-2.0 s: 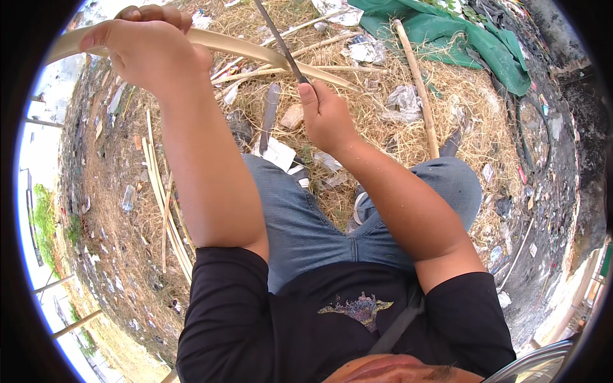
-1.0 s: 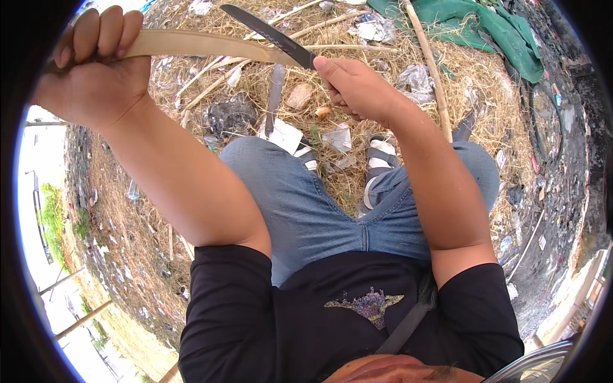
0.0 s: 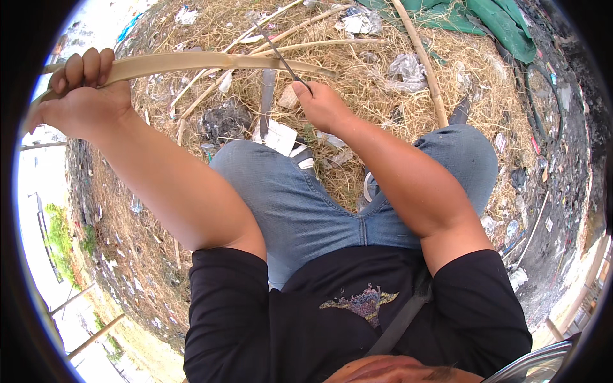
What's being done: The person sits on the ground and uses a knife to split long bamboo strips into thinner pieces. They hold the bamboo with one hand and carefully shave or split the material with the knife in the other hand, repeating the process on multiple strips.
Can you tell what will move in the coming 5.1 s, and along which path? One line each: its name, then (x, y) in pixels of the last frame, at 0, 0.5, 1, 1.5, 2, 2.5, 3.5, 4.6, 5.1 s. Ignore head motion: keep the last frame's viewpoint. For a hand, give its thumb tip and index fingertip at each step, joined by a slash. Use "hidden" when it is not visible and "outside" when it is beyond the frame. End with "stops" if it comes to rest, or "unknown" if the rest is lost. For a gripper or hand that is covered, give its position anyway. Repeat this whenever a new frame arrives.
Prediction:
long dark-bladed knife: (283, 59) (258, 57) (287, 59) (309, 65) (298, 69) (294, 74) (313, 80) (285, 72) (267, 66)
pale split bamboo strip: (158, 62) (161, 60) (157, 60) (148, 66) (149, 65) (154, 64) (151, 67) (157, 63) (149, 83)
right hand: (295, 84)/(303, 98) (287, 89)/(291, 101) (303, 91)/(306, 107) (317, 88)/(317, 106) (304, 89)/(308, 101) (301, 94)/(306, 103) (306, 95)/(307, 110) (300, 97)/(302, 110) (278, 102)/(284, 112)

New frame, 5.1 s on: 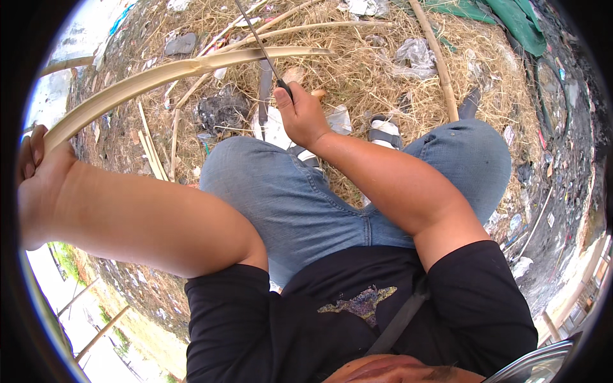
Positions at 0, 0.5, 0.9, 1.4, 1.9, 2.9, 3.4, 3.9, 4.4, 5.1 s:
long dark-bladed knife: (263, 51) (250, 64) (277, 55) (233, 65) (273, 63) (316, 68) (319, 70) (325, 72) (326, 76) (294, 70)
pale split bamboo strip: (132, 76) (126, 96) (131, 89) (131, 85) (132, 89) stops
right hand: (277, 91)/(284, 100) (272, 104)/(281, 109) (281, 80)/(289, 92) (260, 96)/(270, 103) (286, 91)/(290, 102) (308, 88)/(310, 99) (312, 90)/(315, 105) (318, 89)/(318, 103) (322, 93)/(320, 108) (301, 100)/(306, 113)

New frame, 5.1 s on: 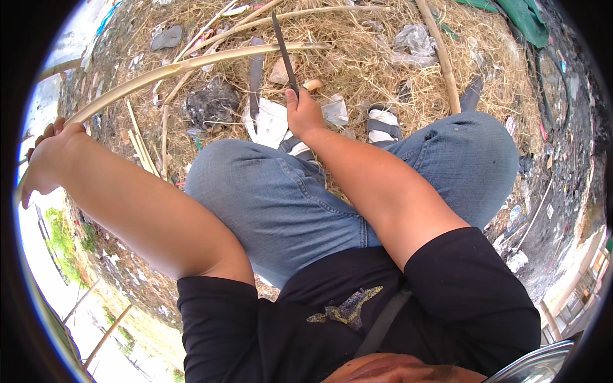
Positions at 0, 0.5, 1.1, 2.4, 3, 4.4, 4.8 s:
long dark-bladed knife: (286, 57) outside hidden (537, 15) outside (435, 21) (426, 21)
pale split bamboo strip: (119, 91) (124, 45) outside outside stops
right hand: (295, 89)/(301, 103) (278, 26)/(284, 47) outside (519, 15)/(511, 23) outside/(508, 14) (456, 44)/(472, 50) (452, 43)/(467, 49)

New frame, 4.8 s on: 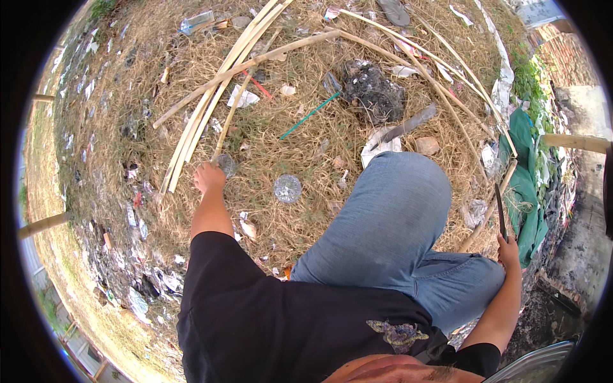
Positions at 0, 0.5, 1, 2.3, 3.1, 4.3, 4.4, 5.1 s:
long dark-bladed knife: (501, 214) (500, 206) (501, 210) (541, 201) (531, 194) (548, 190) (543, 185) (550, 191)
bamboo strip with yellowish skin: (226, 124) (226, 142) (276, 180) outside (533, 189) (532, 182) (532, 183) (536, 164)
left hand: (216, 166)/(206, 165) (216, 182)/(206, 182) (237, 203)/(228, 200) outside (509, 185)/(494, 166) (499, 176)/(489, 155) (499, 178)/(490, 157) (516, 166)/(506, 147)
right hand: (499, 235)/(500, 243) (499, 228)/(499, 237) (499, 230)/(498, 239) (530, 216)/(524, 217) (521, 223)/(518, 225) (531, 216)/(526, 220) (529, 216)/(525, 219) (532, 220)/(529, 225)

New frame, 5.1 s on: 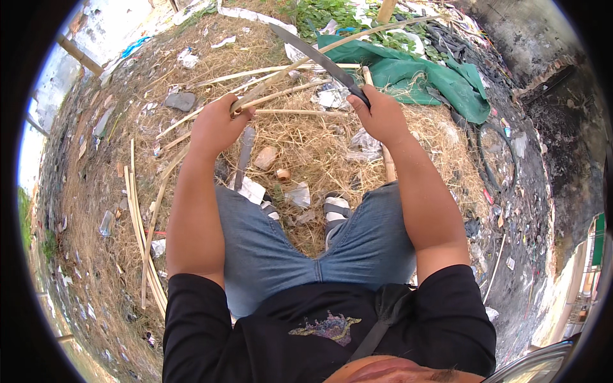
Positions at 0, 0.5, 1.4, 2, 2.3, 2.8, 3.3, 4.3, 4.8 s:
long dark-bladed knife: (324, 62) (287, 84) (345, 57) (301, 80) (304, 79) (336, 58) (334, 60) (343, 57) (324, 62)
bamboo strip with yellowish skin: (273, 79) (278, 93) (279, 87) (282, 91) (285, 88) (285, 83) (285, 95) (285, 91) (290, 86)
left hand: (255, 110)/(235, 115) (269, 117)/(248, 122) (265, 136)/(250, 128) (261, 118)/(249, 115) (260, 113)/(243, 113) (264, 112)/(248, 114) (264, 119)/(252, 120) (262, 119)/(253, 121) (259, 122)/(249, 124)
right hand: (344, 100)/(360, 103) (327, 111)/(344, 109) (354, 92)/(366, 96) (335, 110)/(348, 112) (338, 108)/(351, 110) (349, 97)/(359, 101) (357, 96)/(368, 102) (355, 93)/(369, 101) (359, 92)/(371, 99)

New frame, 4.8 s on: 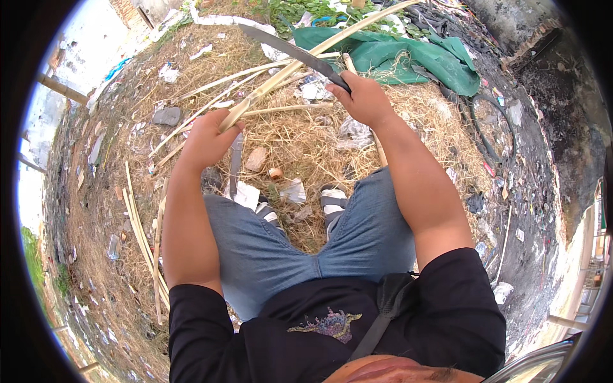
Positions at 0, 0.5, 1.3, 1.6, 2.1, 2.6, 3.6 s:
long dark-bladed knife: (300, 56) (377, 32) (281, 98) (322, 91) (318, 43) (284, 67) (291, 54)
bamboo strip with yellowish skin: (268, 85) (274, 78) (300, 122) (307, 114) (318, 62) (276, 80) (136, 127)
left hand: (242, 126)/(232, 128) (240, 126)/(230, 128) (257, 150)/(245, 145) (273, 116)/(260, 98) (189, 39)/(202, 49) (128, 38)/(167, 14) (39, 131)/(56, 124)
right hand: (340, 80)/(354, 86) (372, 68)/(381, 80) (319, 130)/(324, 114) (332, 120)/(339, 107) (333, 103)/(348, 97) (316, 128)/(335, 117) (295, 56)/(296, 79)

